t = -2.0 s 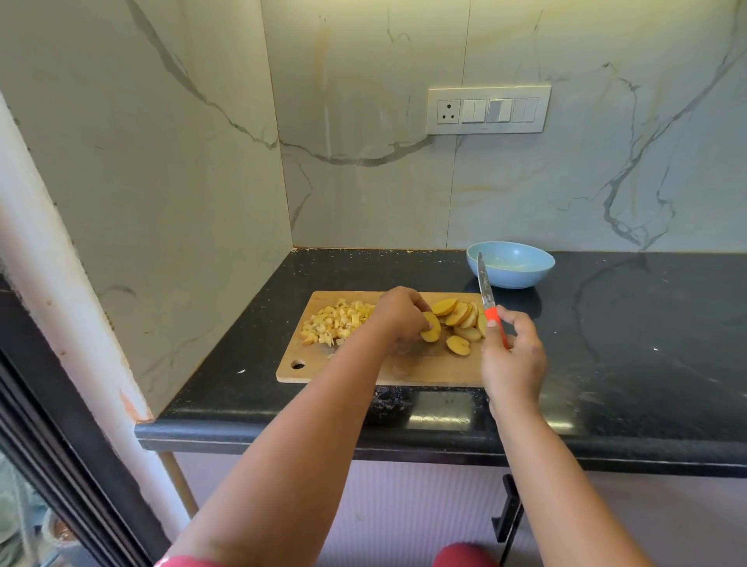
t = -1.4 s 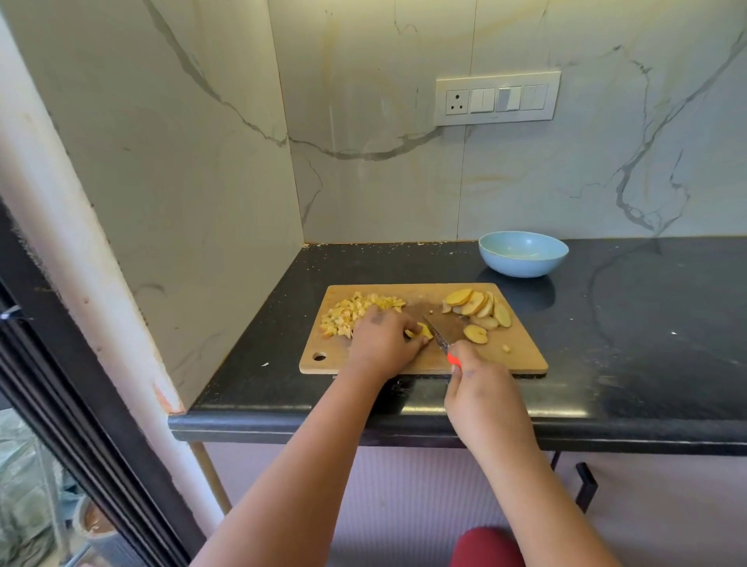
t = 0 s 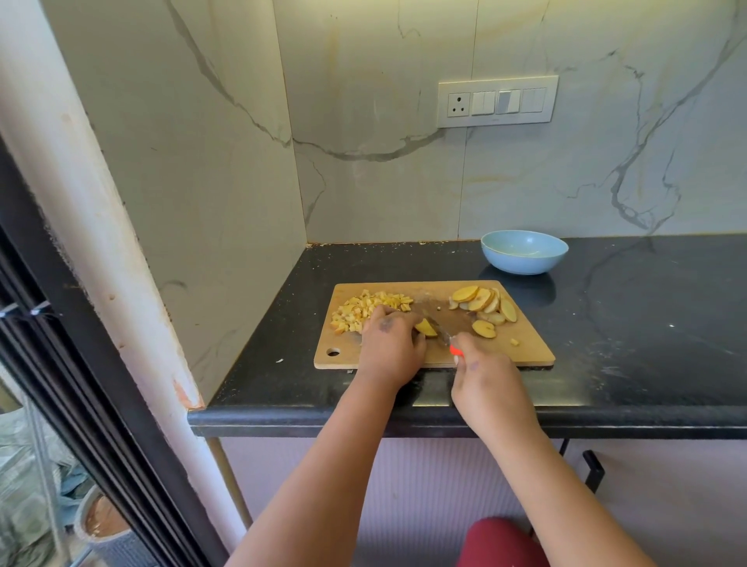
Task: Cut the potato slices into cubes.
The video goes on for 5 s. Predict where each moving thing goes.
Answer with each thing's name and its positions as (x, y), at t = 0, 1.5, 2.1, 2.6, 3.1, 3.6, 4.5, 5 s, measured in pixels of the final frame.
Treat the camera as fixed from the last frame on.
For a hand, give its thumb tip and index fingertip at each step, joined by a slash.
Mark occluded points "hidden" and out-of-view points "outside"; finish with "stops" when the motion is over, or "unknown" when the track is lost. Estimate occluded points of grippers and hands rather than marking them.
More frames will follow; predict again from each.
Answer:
red-handled knife: (451, 344) (489, 356) (485, 298) (480, 302) (479, 338) (475, 334) (472, 338) (457, 340)
potato slice: (426, 327) (426, 324) (425, 325) (432, 326) (439, 327) (446, 329) (450, 331) (439, 331)
left hand: (419, 329)/(421, 318) (416, 327)/(414, 331) (402, 303)/(396, 301) (437, 321)/(443, 312) (428, 330)/(422, 319) (427, 331)/(443, 330) (445, 335)/(444, 333) (440, 331)/(430, 328)
right hand: (462, 356)/(454, 343) (510, 361)/(499, 354) (492, 314)/(487, 305) (487, 319)/(481, 309) (487, 345)/(480, 338) (484, 346)/(478, 335) (478, 347)/(472, 337) (467, 351)/(458, 339)

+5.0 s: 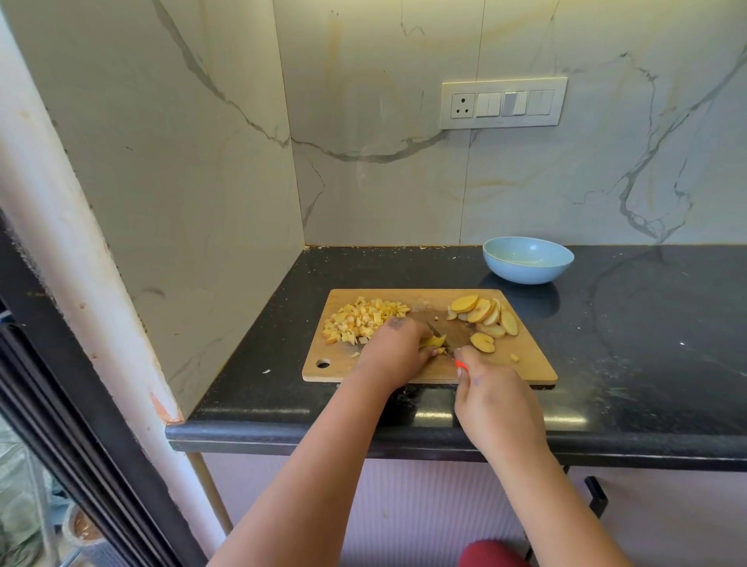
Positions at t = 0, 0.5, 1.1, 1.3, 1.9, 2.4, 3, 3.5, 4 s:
red-handled knife: (453, 355) (453, 362) (456, 359) (440, 353) (438, 357) (440, 358) (478, 385) (487, 306) (481, 309)
left hand: (436, 344)/(425, 340) (432, 339)/(425, 342) (427, 338)/(423, 334) (424, 339)/(419, 339) (421, 342)/(415, 329) (415, 341)/(402, 305) (402, 333)/(397, 313) (458, 360)/(462, 334) (405, 302)/(398, 277)
right hand: (464, 368)/(454, 355) (468, 386)/(453, 363) (464, 375)/(454, 358) (464, 385)/(443, 361) (460, 386)/(442, 359) (452, 373)/(442, 362) (494, 392)/(482, 389) (494, 319)/(488, 312) (489, 323)/(481, 315)

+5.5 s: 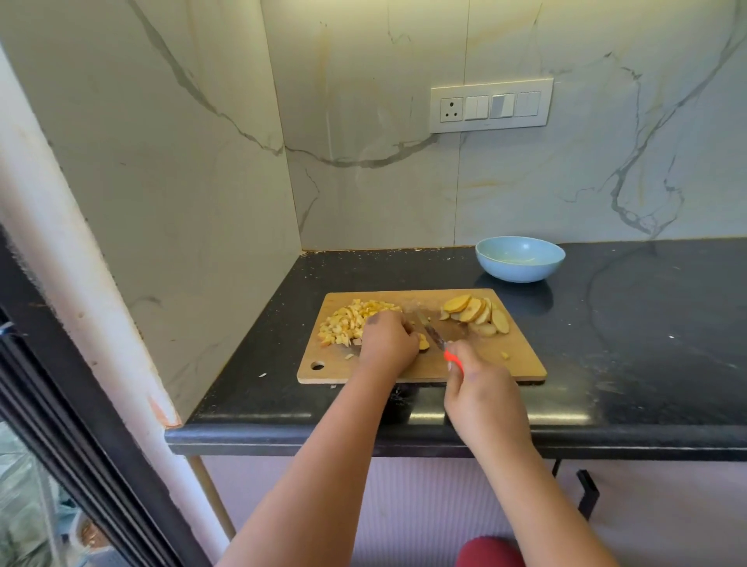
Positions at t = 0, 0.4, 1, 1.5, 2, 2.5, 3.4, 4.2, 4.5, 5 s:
red-handled knife: (445, 350) (426, 340) (441, 359) (468, 361) (433, 358) (439, 363) (448, 358) (422, 350) (464, 347) (467, 336)
right hand: (451, 363)/(444, 350) (453, 367)/(436, 355) (458, 377)/(443, 360) (497, 364)/(475, 356) (458, 378)/(438, 363) (448, 375)/(438, 363) (455, 377)/(443, 352) (450, 376)/(434, 350) (479, 349)/(468, 349) (477, 352)/(465, 337)

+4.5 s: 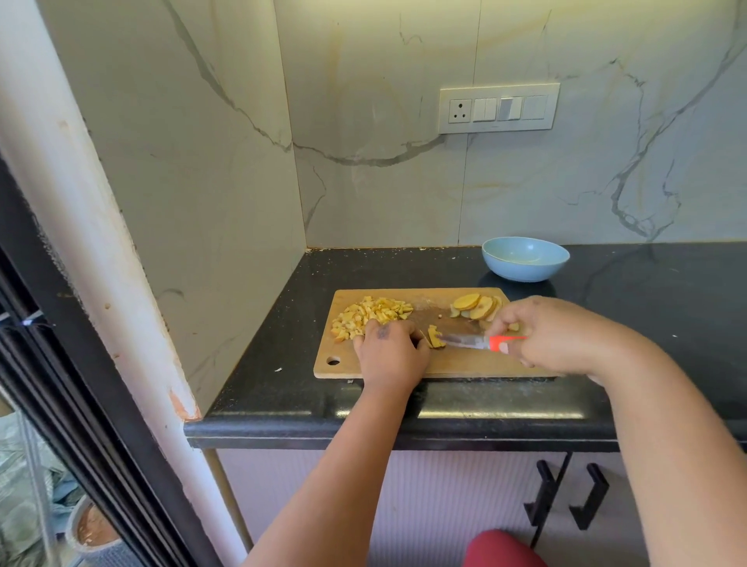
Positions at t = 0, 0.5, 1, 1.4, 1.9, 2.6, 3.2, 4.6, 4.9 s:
red-handled knife: (484, 343) (483, 333) (466, 350) (461, 360) (469, 367) (441, 348) (459, 358) (484, 306) (482, 308)
left hand: (418, 332)/(419, 337) (433, 326)/(428, 318) (435, 338)/(430, 333) (429, 333)/(428, 334) (430, 334)/(426, 332) (426, 336)/(424, 336) (424, 338)/(420, 340) (458, 360)/(460, 336) (432, 327)/(417, 302)
right hand: (499, 344)/(488, 345) (492, 348)/(481, 333) (477, 361)/(465, 349) (472, 377)/(457, 356) (490, 388)/(470, 374) (459, 374)/(443, 347) (470, 375)/(458, 358) (490, 320)/(484, 312) (488, 320)/(483, 312)

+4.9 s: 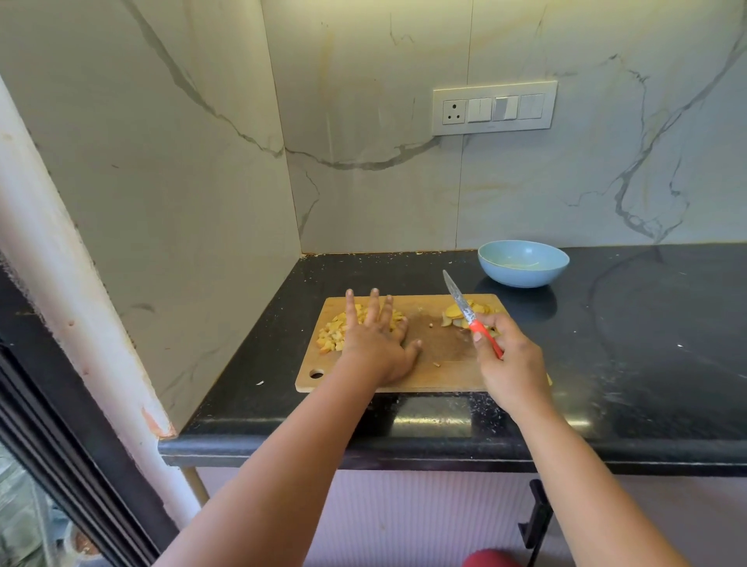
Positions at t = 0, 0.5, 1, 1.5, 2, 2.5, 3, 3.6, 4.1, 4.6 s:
red-handled knife: (472, 318) (531, 307) (552, 313) (519, 310) (514, 308) (518, 309) (458, 366) (426, 347) (471, 355) (447, 373)
large potato slice: (454, 311) (454, 311) (454, 311) (454, 311) (463, 305) (444, 326) (420, 352) stops
left hand: (421, 337)/(407, 311) (414, 336)/(416, 333) (395, 323)/(397, 316) (392, 302)/(404, 278) (455, 317)/(468, 302) (433, 329)/(433, 333) (426, 354)/(416, 347) (426, 348)/(416, 357) (414, 349)/(416, 343) (411, 351)/(416, 350)
right hand: (478, 331)/(472, 322) (533, 319)/(532, 307) (555, 322)/(552, 309) (524, 324)/(519, 314) (522, 324)/(517, 312) (524, 323)/(518, 311) (465, 379)/(458, 371) (443, 372)/(435, 356) (488, 367)/(476, 357) (461, 389)/(448, 376)

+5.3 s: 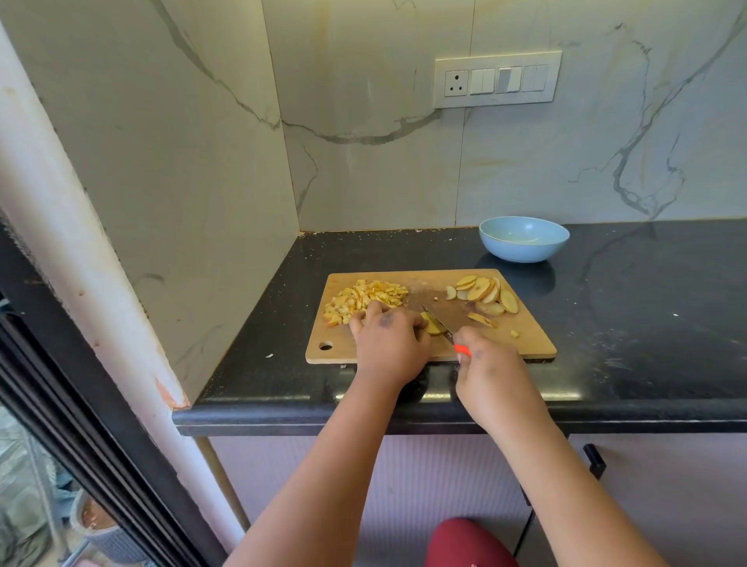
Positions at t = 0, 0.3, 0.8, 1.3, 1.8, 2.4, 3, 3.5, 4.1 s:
red-handled knife: (452, 339) (436, 324) (455, 347) (449, 340) (456, 354) (483, 366) (516, 285) (510, 286) (508, 287)
left hand: (418, 322)/(421, 324) (418, 324)/(421, 332) (416, 324)/(418, 321) (413, 328)/(416, 335) (411, 328)/(418, 327) (410, 328)/(417, 329) (468, 305)/(477, 300) (453, 311)/(460, 314) (471, 304)/(419, 302)
right hand: (469, 357)/(453, 343) (459, 352)/(446, 344) (468, 364)/(458, 351) (463, 363)/(450, 344) (468, 367)/(459, 359) (498, 379)/(485, 376) (522, 296)/(516, 290) (515, 298)/(510, 292) (514, 299)/(510, 294)

